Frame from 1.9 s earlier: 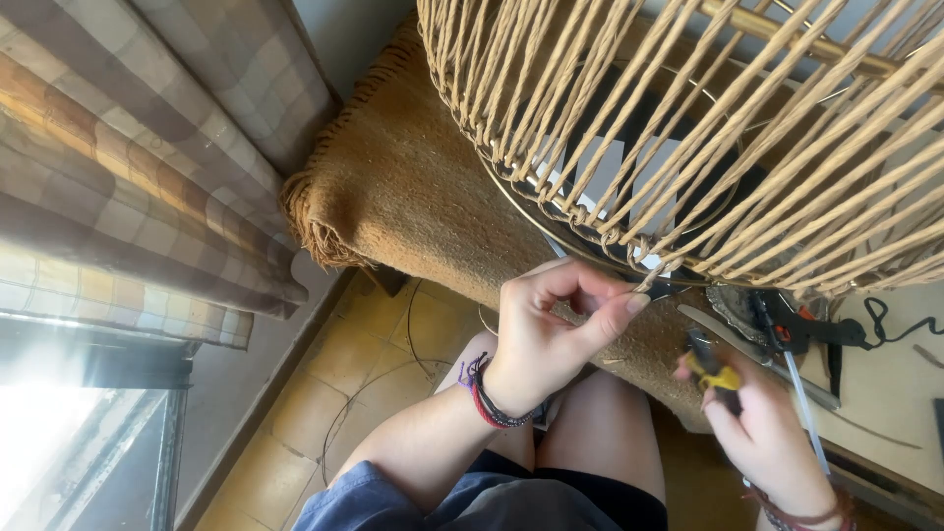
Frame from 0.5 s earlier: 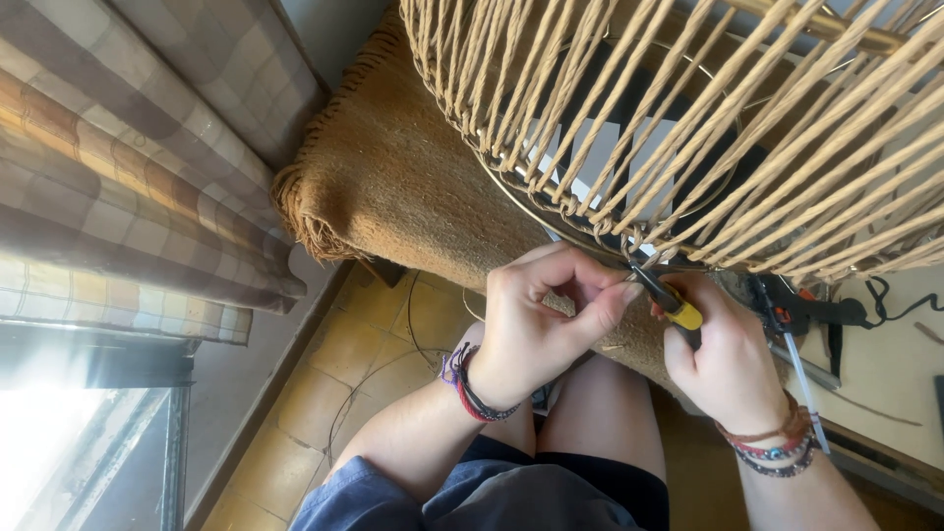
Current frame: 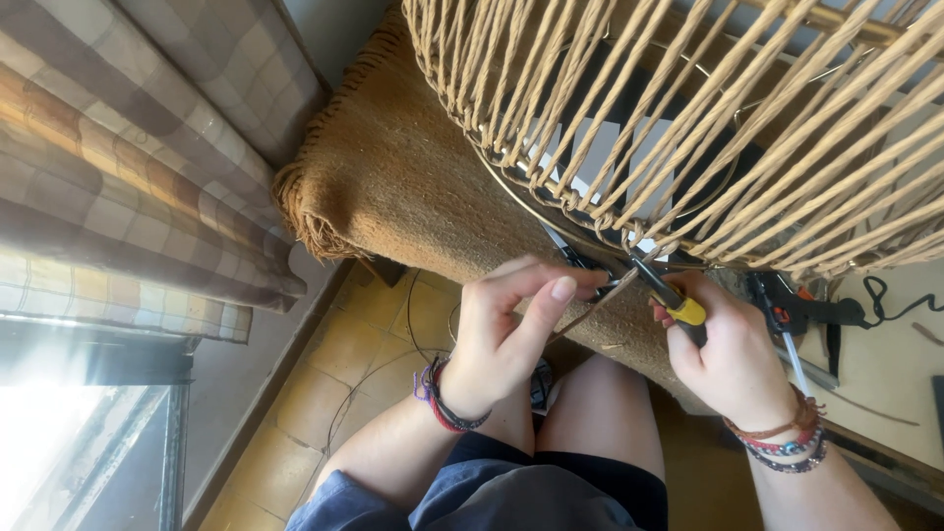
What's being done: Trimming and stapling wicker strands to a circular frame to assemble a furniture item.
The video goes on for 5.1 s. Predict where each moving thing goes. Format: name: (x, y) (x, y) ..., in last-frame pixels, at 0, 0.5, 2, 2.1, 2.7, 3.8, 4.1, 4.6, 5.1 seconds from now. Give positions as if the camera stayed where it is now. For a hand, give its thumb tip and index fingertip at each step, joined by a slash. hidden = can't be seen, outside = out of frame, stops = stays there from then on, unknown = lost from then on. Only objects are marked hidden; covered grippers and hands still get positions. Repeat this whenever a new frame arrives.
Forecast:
yellow and black pliers: (679, 302) (684, 304) (685, 306) (688, 307) (687, 307) (688, 304) (684, 301) (687, 310) (690, 319)
loose wicker strand end: (605, 296) (628, 288) (599, 312) (599, 312) (599, 312) (644, 269) (644, 269) (650, 266) (654, 272)
left hand: (567, 284)/(598, 282) (638, 291)/(615, 308) (571, 261)/(601, 246) (621, 284)/(620, 266) (552, 292)/(518, 299) (637, 287)/(612, 300) (636, 289)/(606, 304) (631, 293)/(598, 311) (632, 309)/(608, 316)

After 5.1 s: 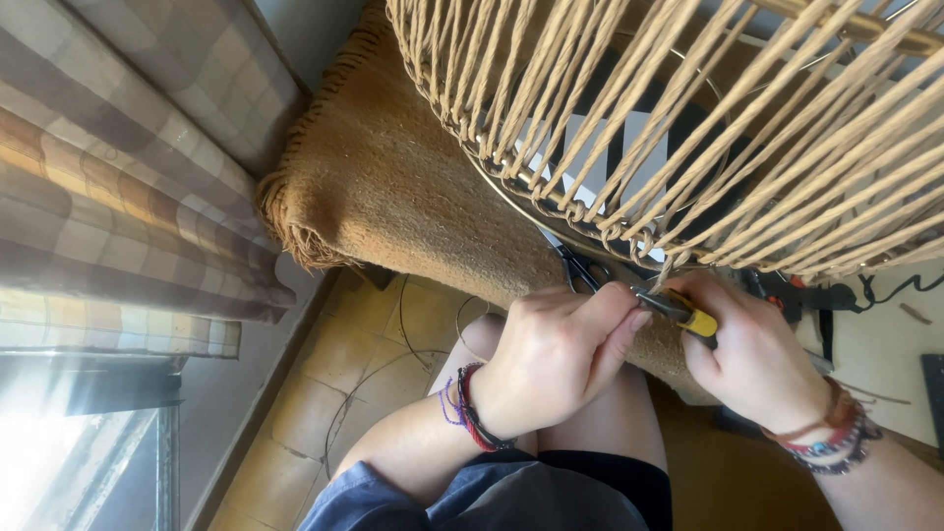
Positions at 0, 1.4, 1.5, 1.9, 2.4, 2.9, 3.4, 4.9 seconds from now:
yellow and black pliers: (690, 317) (688, 309) (684, 308) (604, 331) hidden hidden hidden (529, 237)
dark gray stapler: (935, 401) (935, 401) (935, 401) (935, 401) (935, 401) outside outside (689, 330)
loose wicker strand end: (659, 279) (637, 291) (636, 290) (630, 314) (630, 314) (630, 314) (630, 314) (636, 279)
left hand: (639, 318)/(614, 325) (638, 319)/(610, 318) (637, 320)/(609, 318) (577, 338)/(576, 309) (695, 432)/(719, 408) (843, 465)/(858, 455) (886, 469)/(904, 447) (611, 294)/(618, 287)
right hand: (694, 329)/(668, 292) (689, 326)/(661, 291) (675, 324)/(656, 290) (605, 352)/(608, 339) (574, 293)/(588, 268) (928, 438)/outside outside/(936, 449) (671, 349)/(682, 295)

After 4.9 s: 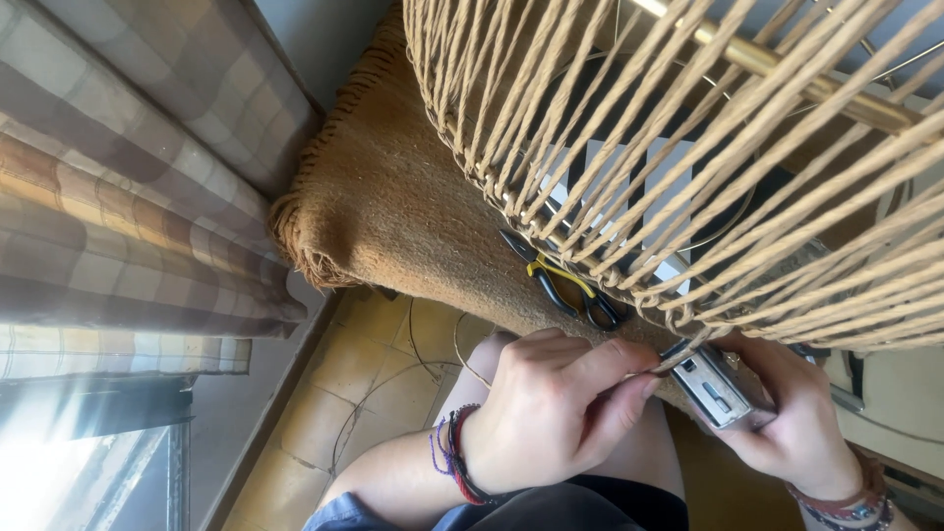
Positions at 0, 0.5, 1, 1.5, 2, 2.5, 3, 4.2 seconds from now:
dark gray stapler: (718, 386) (715, 391) (714, 394) (707, 387) (698, 411) (695, 423) (643, 386) outside
loose wicker strand end: (671, 358) (672, 360) (670, 360) (673, 358) (676, 355) (685, 366) (694, 382) (694, 382)
left hand: (646, 380)/(652, 368) (650, 383)/(649, 368) (651, 383)/(649, 371) (652, 380)/(648, 369) (663, 369)/(660, 372) (650, 375)/(665, 351) (617, 379)/(620, 321) (893, 379)/(874, 383)
right hand: (698, 403)/(710, 346) (691, 395)/(696, 341) (688, 387)/(705, 360) (677, 399)/(692, 346) (675, 424)/(681, 369) (667, 436)/(677, 387) (629, 415)/(598, 417) (904, 427)/outside

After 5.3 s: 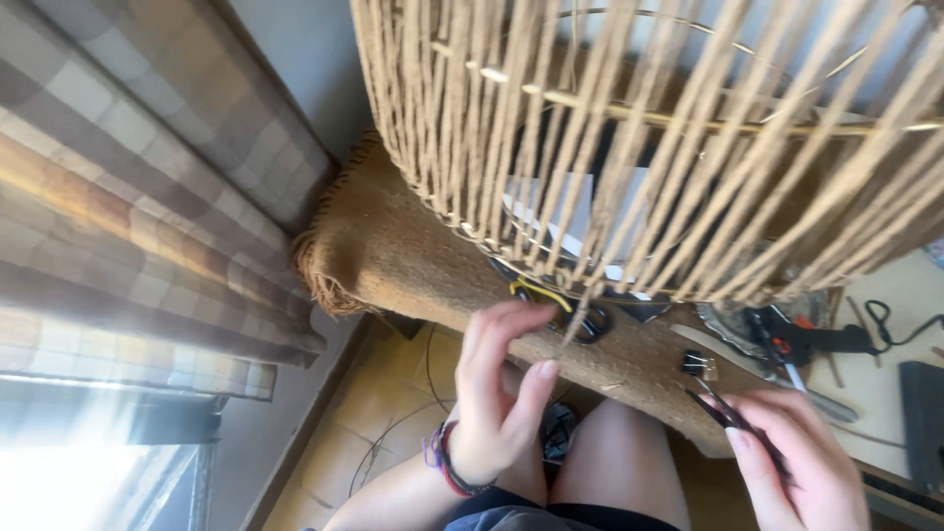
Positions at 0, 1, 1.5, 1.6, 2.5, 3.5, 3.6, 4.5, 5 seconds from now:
black tweezers: (740, 429) (606, 342) (606, 332) (629, 351) (631, 347) (600, 319) (598, 314) (605, 322) (623, 343)
loose wicker strand end: (574, 323) (579, 307) (576, 303) stops
left hand: (548, 361)/(549, 316) (578, 331)/(580, 309) (573, 326)/(573, 309) (574, 327)/(574, 310) (567, 324)/(570, 309) stops
right hand: (737, 428)/(721, 409) (648, 370)/(635, 346) (647, 383)/(631, 335) (651, 364)/(635, 334) (653, 353)/(632, 327) (655, 370)/(626, 325) (649, 366)/(623, 319) (640, 352)/(629, 321) (642, 350)/(626, 324)

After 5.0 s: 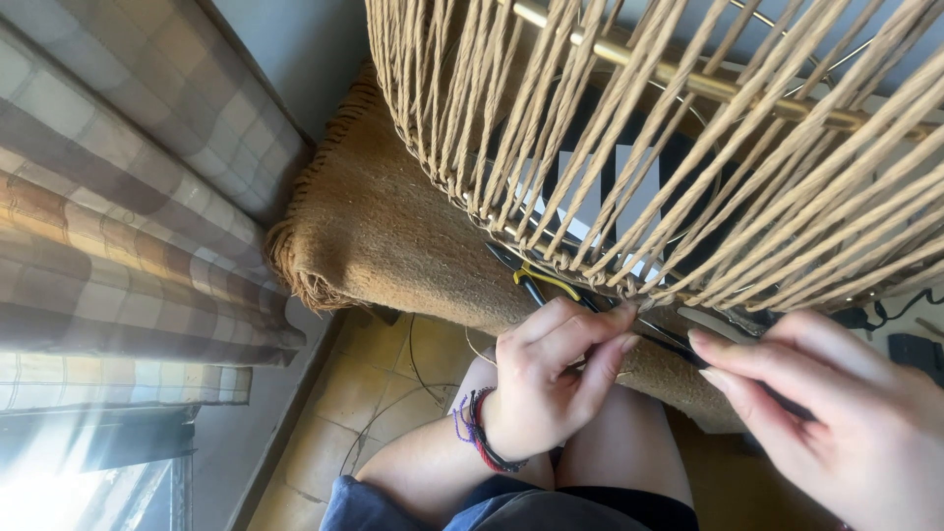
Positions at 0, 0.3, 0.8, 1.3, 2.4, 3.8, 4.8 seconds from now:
black tweezers: (708, 364) (692, 335) (684, 345) (704, 362) (680, 372) (689, 373) (689, 360)
loose wicker strand end: (642, 308) (641, 311) (643, 313) (641, 313) (632, 332) (638, 330) (639, 326)
left hand: (630, 339)/(630, 313) (631, 341)/(631, 318) (632, 344)/(633, 318) (634, 344)/(632, 318) (622, 360)/(626, 335) (626, 352)/(626, 339) (625, 349)/(628, 335)
right hand: (713, 364)/(696, 336) (755, 385)/(704, 342) (720, 375)/(705, 344) (715, 371)/(703, 339) (729, 417)/(711, 377) (707, 391)/(702, 363) (721, 394)/(700, 370)

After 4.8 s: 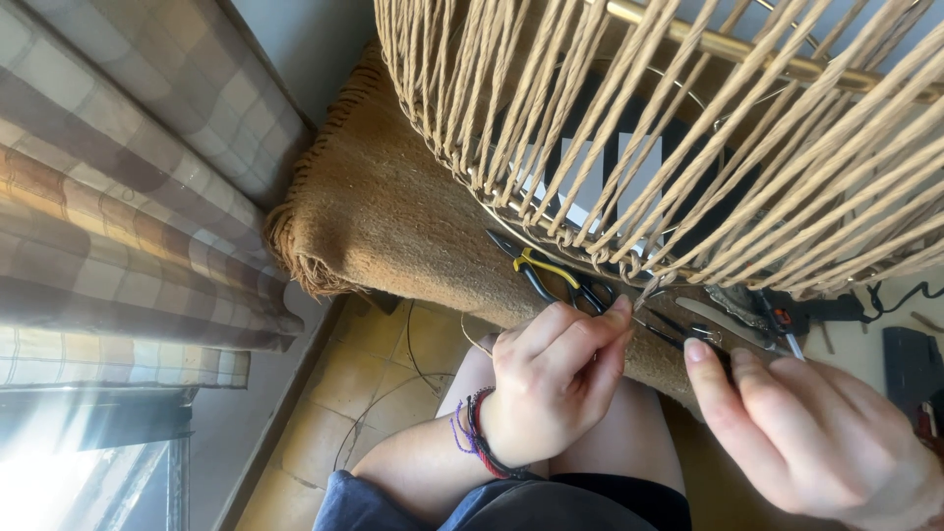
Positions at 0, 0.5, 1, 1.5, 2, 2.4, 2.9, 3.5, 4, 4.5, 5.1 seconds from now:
dark gray stapler: (913, 375) (913, 375) (913, 375) (913, 375) (913, 375) (913, 375) (913, 375) (913, 375) (913, 375) (913, 375) outside
loose wicker strand end: (639, 302) (642, 303) (645, 308) (643, 307) (639, 302) (637, 299) (639, 303) (643, 308) (692, 343) stops
left hand: (624, 325)/(627, 311) (625, 328)/(630, 311) (630, 332)/(632, 314) (626, 334)/(628, 315) (625, 330)/(627, 311) (621, 324)/(623, 308) (625, 332)/(628, 311) (629, 341)/(617, 319) (862, 468)/(904, 433) (860, 461)/(891, 437) (870, 448)/(893, 422)
right hand: (718, 370)/(698, 347) (714, 376)/(700, 344) (693, 378)/(711, 367) (705, 370)/(696, 350) (700, 370)/(698, 345) (700, 362)/(691, 342) (706, 361)/(696, 339) (761, 408)/(768, 391) (907, 460)/(910, 436) (853, 388)/(871, 352) outside/(935, 417)

